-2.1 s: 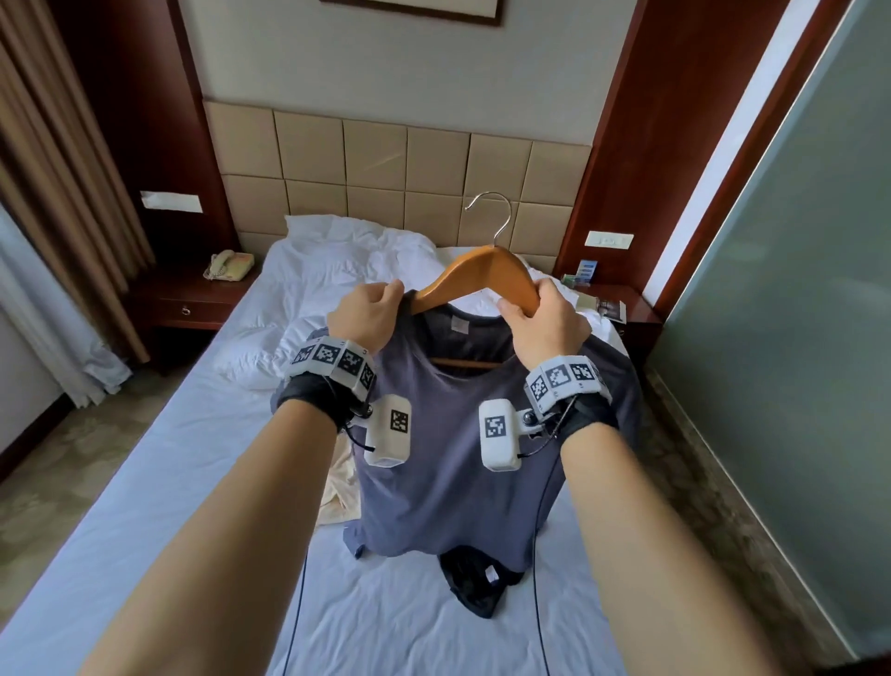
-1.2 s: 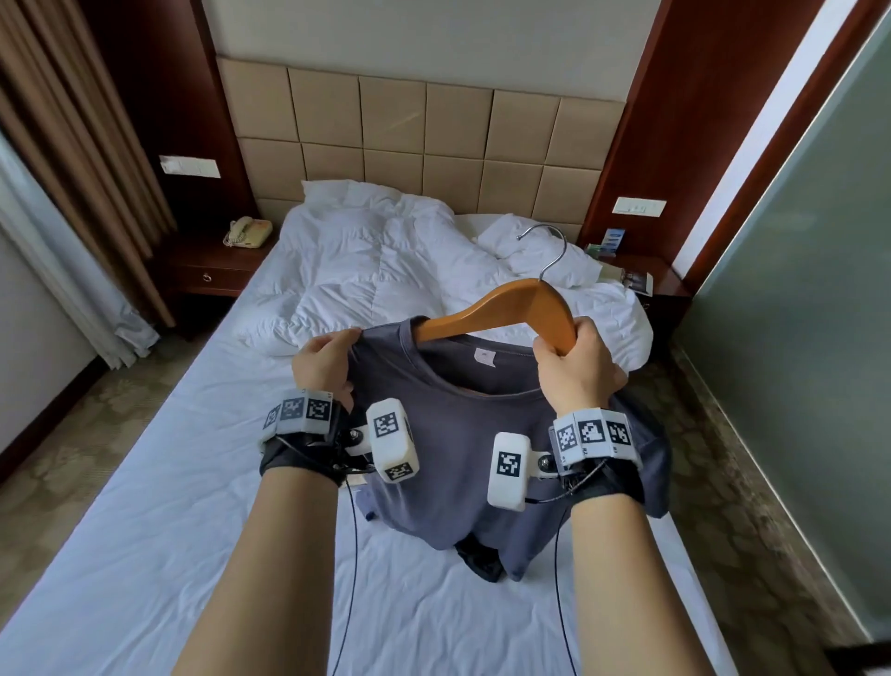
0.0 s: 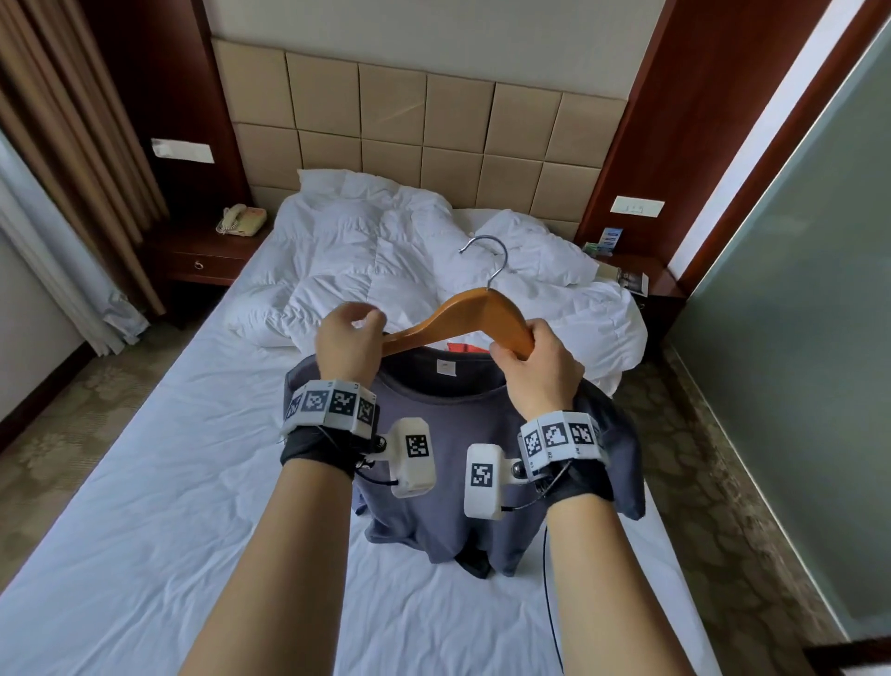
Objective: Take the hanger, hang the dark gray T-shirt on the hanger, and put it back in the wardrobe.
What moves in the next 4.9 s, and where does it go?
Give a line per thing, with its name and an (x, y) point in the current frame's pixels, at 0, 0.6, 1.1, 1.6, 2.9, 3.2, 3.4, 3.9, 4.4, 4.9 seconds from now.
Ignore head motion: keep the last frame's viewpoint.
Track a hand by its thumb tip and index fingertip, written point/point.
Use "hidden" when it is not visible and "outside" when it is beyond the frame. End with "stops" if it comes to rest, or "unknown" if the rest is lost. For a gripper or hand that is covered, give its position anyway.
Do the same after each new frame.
dark gray T-shirt: (448, 453) (444, 450) (445, 442) (458, 443) (476, 411) (527, 424) (571, 437) (723, 583) outside outside
wooden hanger: (476, 311) (404, 305) (401, 293) (413, 300) (498, 228) (554, 222) (611, 227) outside outside hidden
left hand: (379, 311)/(383, 315) (402, 287)/(384, 320) (396, 273)/(382, 302) (416, 281)/(401, 303) (449, 325)/(460, 310) (503, 296)/(507, 296) (550, 289)/(557, 286) (736, 362)/(689, 305) outside outside
right hand: (495, 339)/(513, 339) (494, 325)/(488, 340) (564, 332)/(544, 351) (585, 354)/(571, 357) (537, 273)/(553, 272) (596, 277)/(612, 272) (656, 288)/(668, 276) outside outside unknown

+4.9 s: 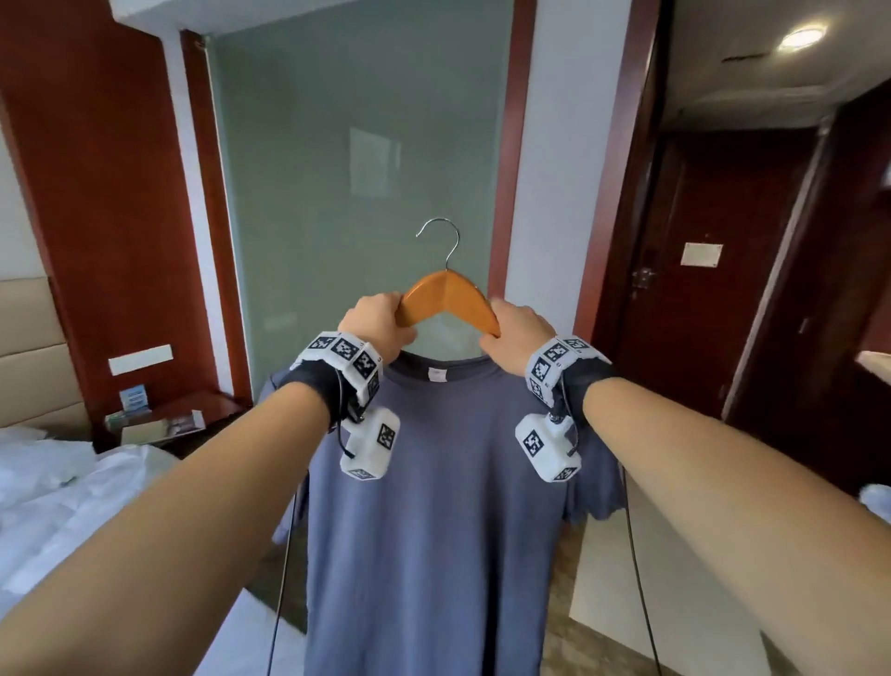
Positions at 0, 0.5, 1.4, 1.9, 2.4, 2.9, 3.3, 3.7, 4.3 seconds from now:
dark gray T-shirt: (439, 516) (541, 430) (736, 392) (747, 357) (750, 326) (763, 312) (763, 308) (775, 305) (822, 308)
wooden hanger: (445, 293) (575, 269) (763, 273) (771, 261) (776, 251) (781, 246) (783, 249) (805, 254) (863, 261)
left hand: (411, 331)/(406, 323) (557, 301)/(558, 284) (748, 294)/(750, 280) (760, 277)/(762, 266) (764, 263)/(769, 254) (770, 257)/(774, 249) (776, 259)/(779, 251) (795, 263)/(796, 256) (851, 270)/(853, 264)
right hand: (491, 333)/(496, 326) (588, 301)/(590, 290) (770, 298)/(777, 282) (775, 278)/(782, 266) (780, 265)/(785, 256) (786, 258)/(789, 250) (789, 260)/(792, 252) (808, 264)/(814, 257) (863, 272)/(868, 262)

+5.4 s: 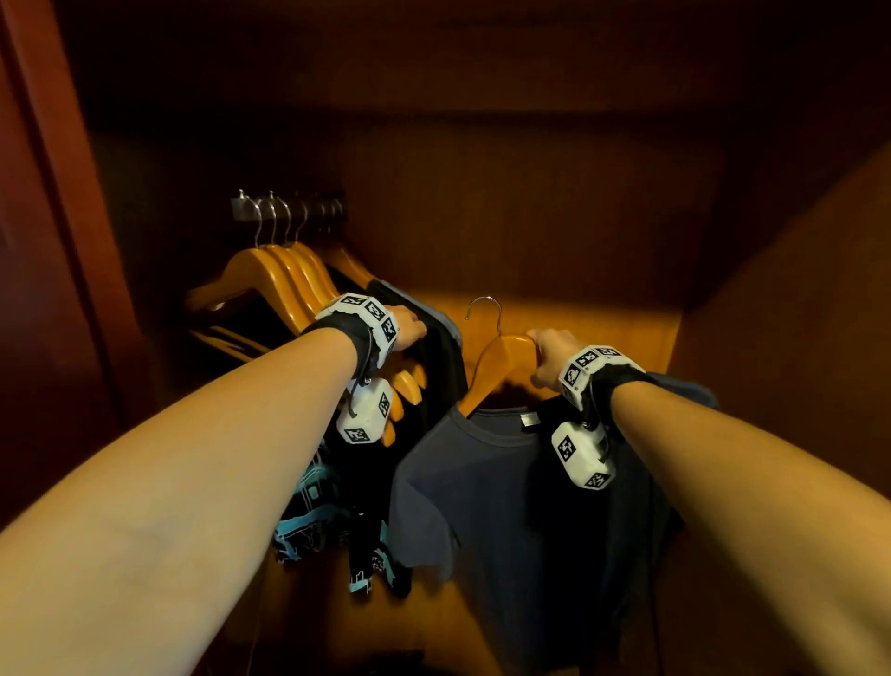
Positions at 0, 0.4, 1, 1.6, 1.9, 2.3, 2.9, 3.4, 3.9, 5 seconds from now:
dark gray T-shirt: (529, 523) (517, 522) (446, 480) (426, 474) (420, 470) (400, 483) (388, 496) (346, 505) (352, 496) (352, 496)
wooden hanger: (504, 357) (487, 343) (420, 287) (372, 262) (357, 247) (339, 234) (330, 243) (328, 256) hidden hidden
bunch of empty wooden hangers: (295, 286) (295, 280) (347, 350) (334, 332) (338, 328) (330, 331) (328, 329) (324, 332) (324, 324) (319, 325)
left hand: (418, 319)/(409, 321) (405, 331)/(386, 335) (371, 303)/(343, 302) (333, 256)/(319, 253) (320, 202)/(299, 178) (305, 231)/(282, 218) (299, 228)/(284, 202) (301, 236)/(284, 198) stops
right hand: (532, 383)/(521, 360) (509, 377)/(504, 347) (425, 314)/(439, 289) (378, 286)/(393, 262) (363, 273)/(378, 255) (344, 245)/(351, 254) (322, 254)/(338, 261) (330, 286)/(343, 270) (336, 261)/(334, 262) (310, 268)/(326, 272)

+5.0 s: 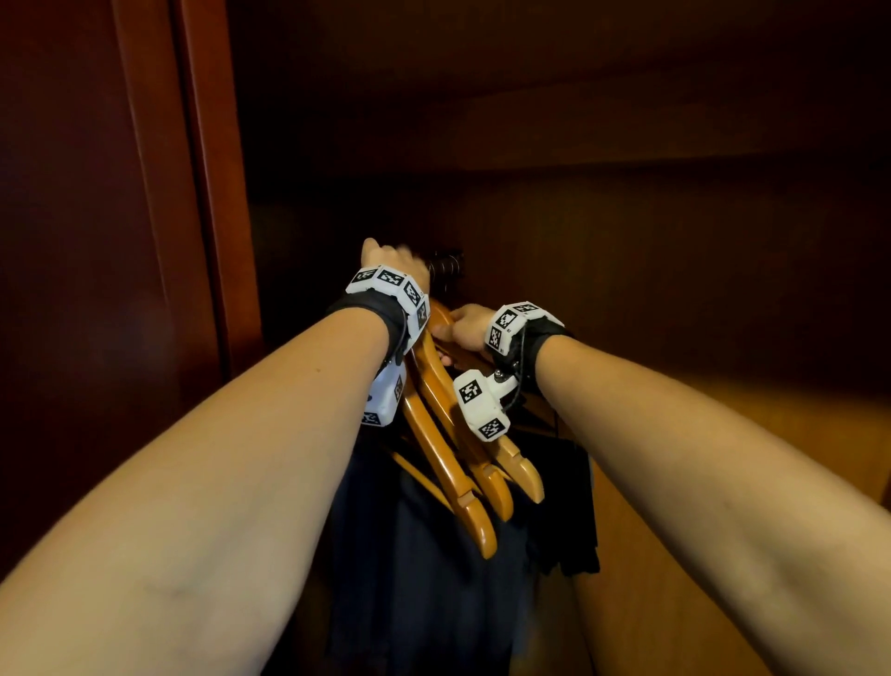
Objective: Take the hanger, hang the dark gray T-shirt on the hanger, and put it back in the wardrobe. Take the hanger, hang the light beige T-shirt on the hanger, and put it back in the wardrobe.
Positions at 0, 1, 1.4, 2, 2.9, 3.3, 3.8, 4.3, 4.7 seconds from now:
wooden hanger: (445, 321) (560, 280) (741, 374) outside hidden hidden hidden hidden hidden
bunch of empty wooden hangers: (434, 397) (381, 389) (381, 389) (381, 389) hidden hidden hidden hidden hidden
left hand: (414, 300)/(406, 267) (540, 311)/(515, 279) (713, 339)/(683, 346) outside unknown
right hand: (425, 331)/(439, 333) (556, 294)/(572, 317) (735, 389)/(758, 429) outside unknown

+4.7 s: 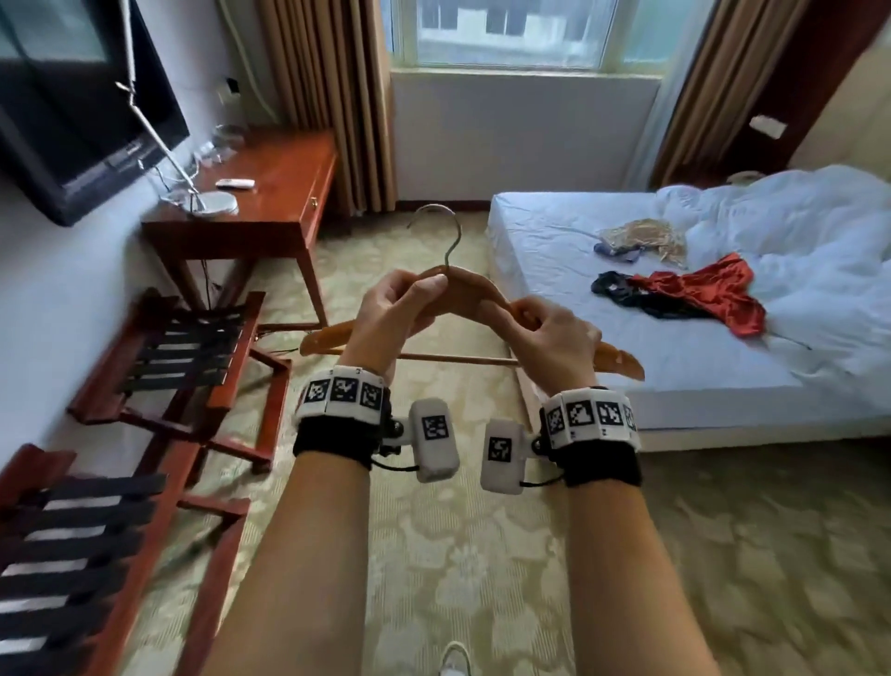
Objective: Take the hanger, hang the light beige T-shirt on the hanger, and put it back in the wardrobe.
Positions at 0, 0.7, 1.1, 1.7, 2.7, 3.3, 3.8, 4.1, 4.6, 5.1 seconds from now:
wooden hanger: (458, 290) (522, 135) (566, 109) (628, 94) (659, 144) (649, 213) (641, 228) (640, 226) (648, 209) (669, 176)
light beige T-shirt: (646, 238) (646, 238) (646, 238) (646, 238) (646, 238) (646, 238) (652, 234) (651, 228) (656, 212) (653, 195)
left hand: (441, 282)/(436, 286) (515, 123)/(510, 133) (562, 103)/(555, 110) (625, 89)/(619, 93) (659, 134)/(657, 140) (617, 224)/(616, 227) (613, 234)/(612, 239) (613, 229)/(613, 229) (642, 204)/(638, 207) (672, 157)/(668, 161)
right hand: (486, 299)/(499, 319) (533, 134)/(540, 162) (572, 108)/(577, 134) (637, 91)/(637, 114) (650, 150)/(657, 152) (641, 216)/(644, 215) (633, 229)/(635, 231) (633, 226)/(634, 230) (637, 210)/(641, 213) (663, 177)/(663, 183)

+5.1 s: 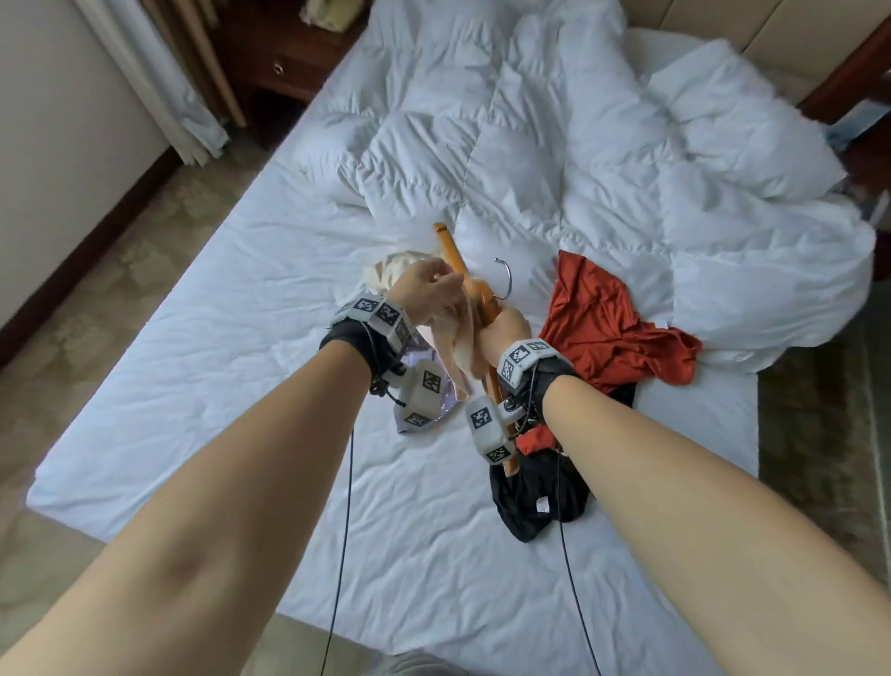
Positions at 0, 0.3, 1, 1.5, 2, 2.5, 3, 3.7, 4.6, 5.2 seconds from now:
wooden hanger: (480, 304) (554, 261) outside outside hidden outside outside outside outside (805, 20)
light beige T-shirt: (443, 321) (485, 334) (540, 449) (651, 396) (620, 245) (588, 235) (579, 279) (536, 263) (569, 247) (477, 380)
left hand: (463, 274)/(458, 286) (489, 305)/(480, 269) (749, 297)/(682, 291) unknown
right hand: (476, 323)/(480, 325) (540, 294)/(543, 287) (845, 384)/(841, 420) outside unknown

